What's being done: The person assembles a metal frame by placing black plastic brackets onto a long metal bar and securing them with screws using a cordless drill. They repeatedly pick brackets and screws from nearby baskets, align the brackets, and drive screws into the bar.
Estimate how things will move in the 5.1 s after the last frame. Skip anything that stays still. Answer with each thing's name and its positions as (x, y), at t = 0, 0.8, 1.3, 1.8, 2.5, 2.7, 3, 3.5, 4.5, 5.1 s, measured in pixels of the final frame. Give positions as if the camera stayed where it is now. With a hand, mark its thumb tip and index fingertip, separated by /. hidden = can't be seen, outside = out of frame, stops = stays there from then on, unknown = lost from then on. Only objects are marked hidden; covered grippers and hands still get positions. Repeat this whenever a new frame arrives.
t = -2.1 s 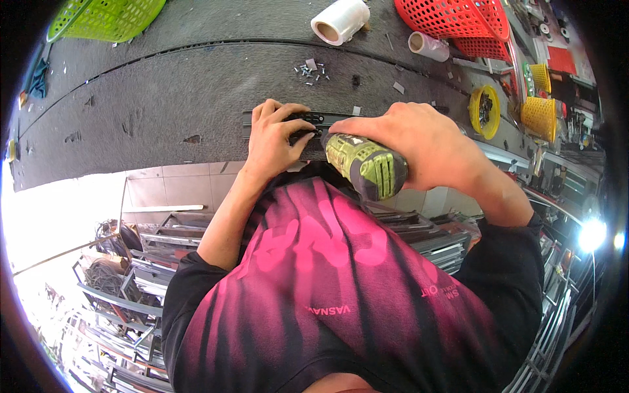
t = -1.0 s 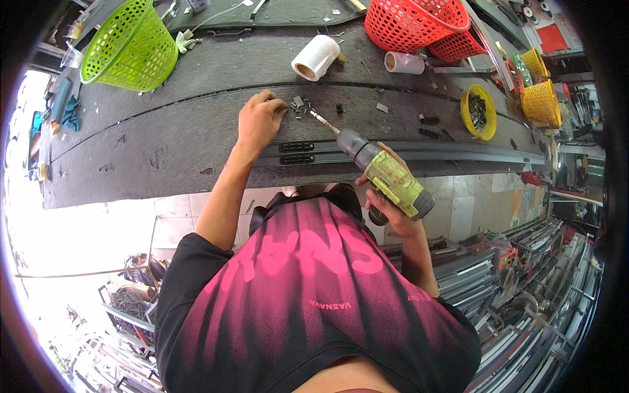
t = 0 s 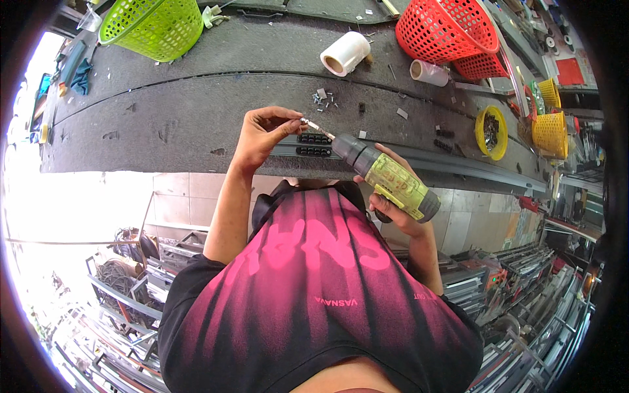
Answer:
green cordless drill: (387, 180) (392, 179) (387, 162) (376, 153) (325, 134) (328, 132) (329, 126) (403, 111) (396, 166) (390, 168)
small silver screw: (304, 121) (300, 139) (307, 137) (306, 139) hidden hidden hidden hidden hidden hidden
small silver screw: hidden hidden hidden hidden hidden hidden hidden hidden (321, 93) (306, 104)
left hand: (296, 123)/(299, 118) (293, 137)/(300, 134) (308, 162)/(314, 138) (308, 161)/(313, 139) (307, 170)/(310, 150) (306, 164)/(311, 150) (308, 167)/(314, 149) (307, 163)/(316, 139) (316, 88)/(315, 86) (295, 106)/(302, 104)
right hand: (368, 198)/(378, 145) (375, 202)/(374, 150) (371, 183)/(371, 135) (364, 175)/(356, 132) (356, 145)/(296, 118) (356, 140)/(297, 119) (359, 137)/(301, 116) (391, 136)/(375, 86) (372, 178)/(390, 133) (367, 181)/(382, 132)

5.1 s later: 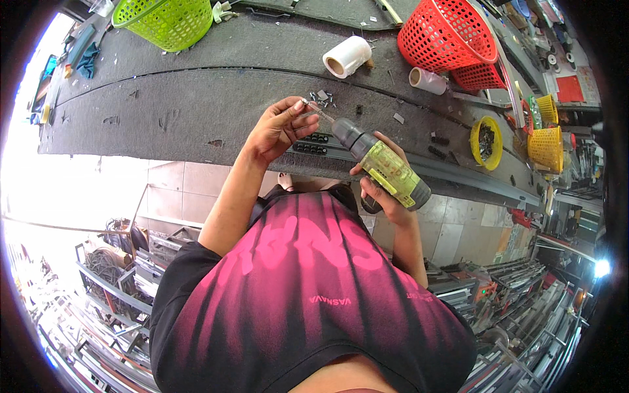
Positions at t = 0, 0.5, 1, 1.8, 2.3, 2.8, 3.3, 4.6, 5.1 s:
green cordless drill: (384, 168) (377, 173) (381, 171) (370, 169) (373, 176) (372, 178) (369, 181) (367, 192) (365, 188)
small silver screw: (306, 102) (299, 119) (302, 138) (294, 143) hidden hidden hidden (281, 140) (281, 136)
left hand: (295, 103)/(302, 102) (291, 115)/(297, 119) (293, 166)/(304, 149) (293, 159)/(294, 151) (298, 157)/(290, 150) (279, 150)/(274, 143) (281, 148)/(276, 140) (267, 145)/(270, 137) (271, 137)/(280, 133)
right hand: (360, 179)/(377, 133) (357, 188)/(363, 140) (364, 190)/(367, 144) (354, 187)/(354, 144) (359, 193)/(360, 150) (354, 195)/(358, 151) (352, 200)/(356, 156) stops

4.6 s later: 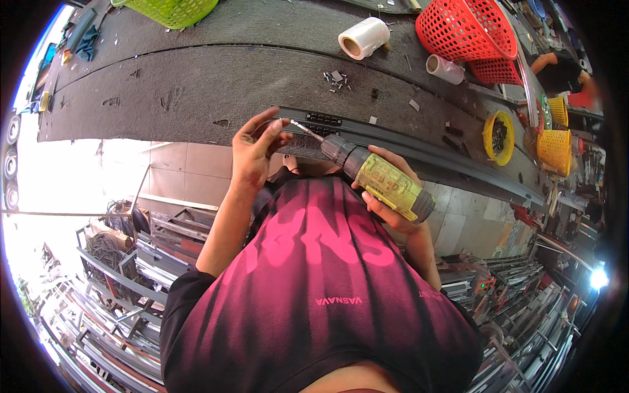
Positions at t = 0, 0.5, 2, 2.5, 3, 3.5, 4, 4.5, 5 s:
green cordless drill: (382, 181) (381, 176) (364, 124) (342, 143) (331, 136) (328, 131) (439, 116) (406, 106) (411, 100)
long grey metal bar: (432, 149) (432, 149) (432, 149) (432, 149) (432, 149) (432, 149) (432, 149) (472, 153) (458, 160)
long grey metal bar: (432, 160) (432, 160) (432, 160) (432, 160) (432, 160) (432, 160) (432, 160) (473, 162) (457, 169)
left hand: (277, 126)/(280, 117) (281, 118)/(290, 114) (307, 140)/(321, 141) (316, 153)/(324, 137) (317, 155)/(326, 141) (314, 159)/(320, 150) (305, 152)/(312, 134) (303, 138)/(317, 110) (273, 121)/(234, 115)
right hand: (365, 193)/(370, 144) (365, 189)/(368, 141) (366, 156)/(344, 113) (366, 161)/(322, 120) (357, 151)/(312, 114) (361, 126)/(303, 114) (425, 141)/(430, 82) (422, 110)/(404, 80) (425, 156)/(432, 127)

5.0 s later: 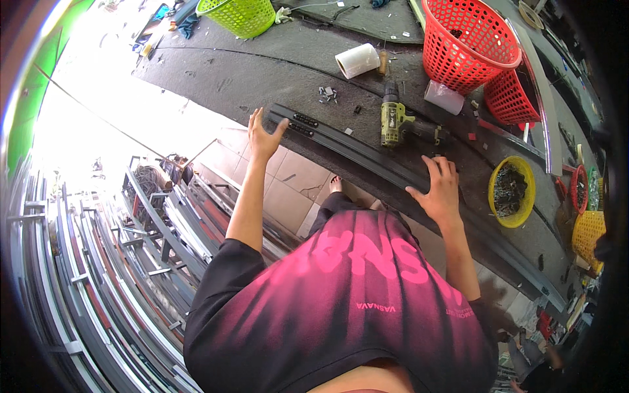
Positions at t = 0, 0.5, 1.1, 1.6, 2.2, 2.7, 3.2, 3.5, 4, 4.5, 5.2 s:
long grey metal bar: (418, 183) (423, 186) (420, 190) (419, 195) (427, 222) stops
long grey metal bar: (413, 192) (418, 195) (416, 199) (415, 204) (426, 231) stops
left hand: (285, 120)/(261, 109) (275, 115)/(264, 108) (262, 114)/(256, 106) (330, 157)/(306, 136) (367, 161)/(334, 118) (378, 170)/(332, 124) (381, 181)/(330, 124) (358, 179)/(322, 120) (340, 162)/(307, 111) (350, 164)/(347, 116) (417, 199)/(396, 145)
right hand: (409, 188)/(423, 158) (404, 196)/(418, 173) (405, 197)/(418, 175) (406, 198)/(418, 176) (403, 199)/(414, 177) (401, 202)/(414, 180) (403, 197)/(412, 174) (405, 187)/(406, 173) (406, 195)/(410, 177) (547, 249)/(550, 248) (536, 251)/(539, 254)

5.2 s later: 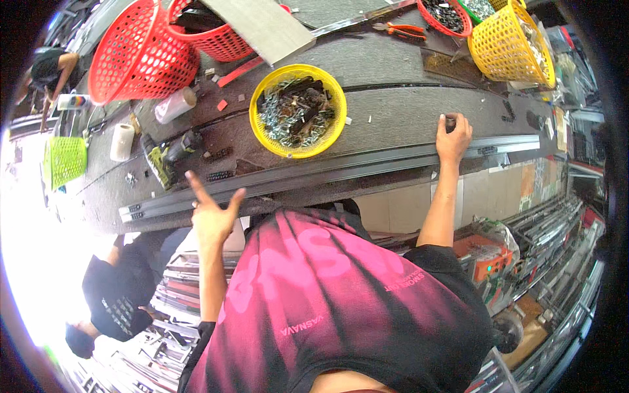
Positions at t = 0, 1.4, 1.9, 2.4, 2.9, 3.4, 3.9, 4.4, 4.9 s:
black plastic bracket: (450, 123) (291, 171) (291, 175) (281, 178) stops
black plastic bracket: hidden hidden hidden hidden hidden (484, 152) (483, 152) (373, 173) (313, 164)
left hand: (237, 192)/(182, 175) (268, 170)/(208, 158) (268, 171)/(209, 157) (253, 170)/(192, 157) (215, 199)/(184, 205) (315, 242)/(313, 243) (277, 217)/(273, 213) (289, 205)/(232, 221) (195, 185)/(138, 195)
right hand: (442, 116)/(448, 116) (286, 172)/(285, 166) (285, 175)/(285, 169) (284, 182)/(284, 174) (459, 145)/(462, 137) (481, 153)/(491, 137) (482, 148)/(492, 135) (369, 174)/(367, 167) (300, 168)/(298, 156)

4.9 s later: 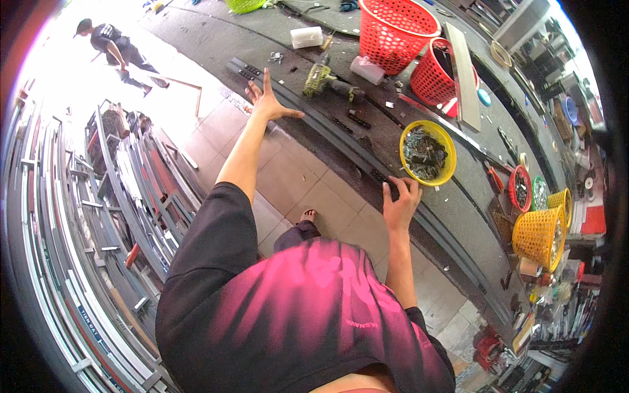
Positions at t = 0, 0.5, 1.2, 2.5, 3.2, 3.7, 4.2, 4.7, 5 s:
black plastic bracket: (394, 191) (395, 195) (390, 193) (381, 182) (365, 164) (367, 163) (381, 176) stops
left hand: (302, 117)/(264, 70) (303, 121)/(271, 71) (297, 120)/(295, 105) (350, 164)/(319, 107) (350, 166)/(326, 111) (353, 166)/(327, 111) (359, 171)/(326, 112) stops
right hand: (384, 185)/(392, 177) (387, 189)/(392, 183) (385, 185)/(390, 182) (378, 177)/(382, 175) (358, 163)/(362, 161) (357, 162)/(363, 162) (378, 172)/(376, 166) stops

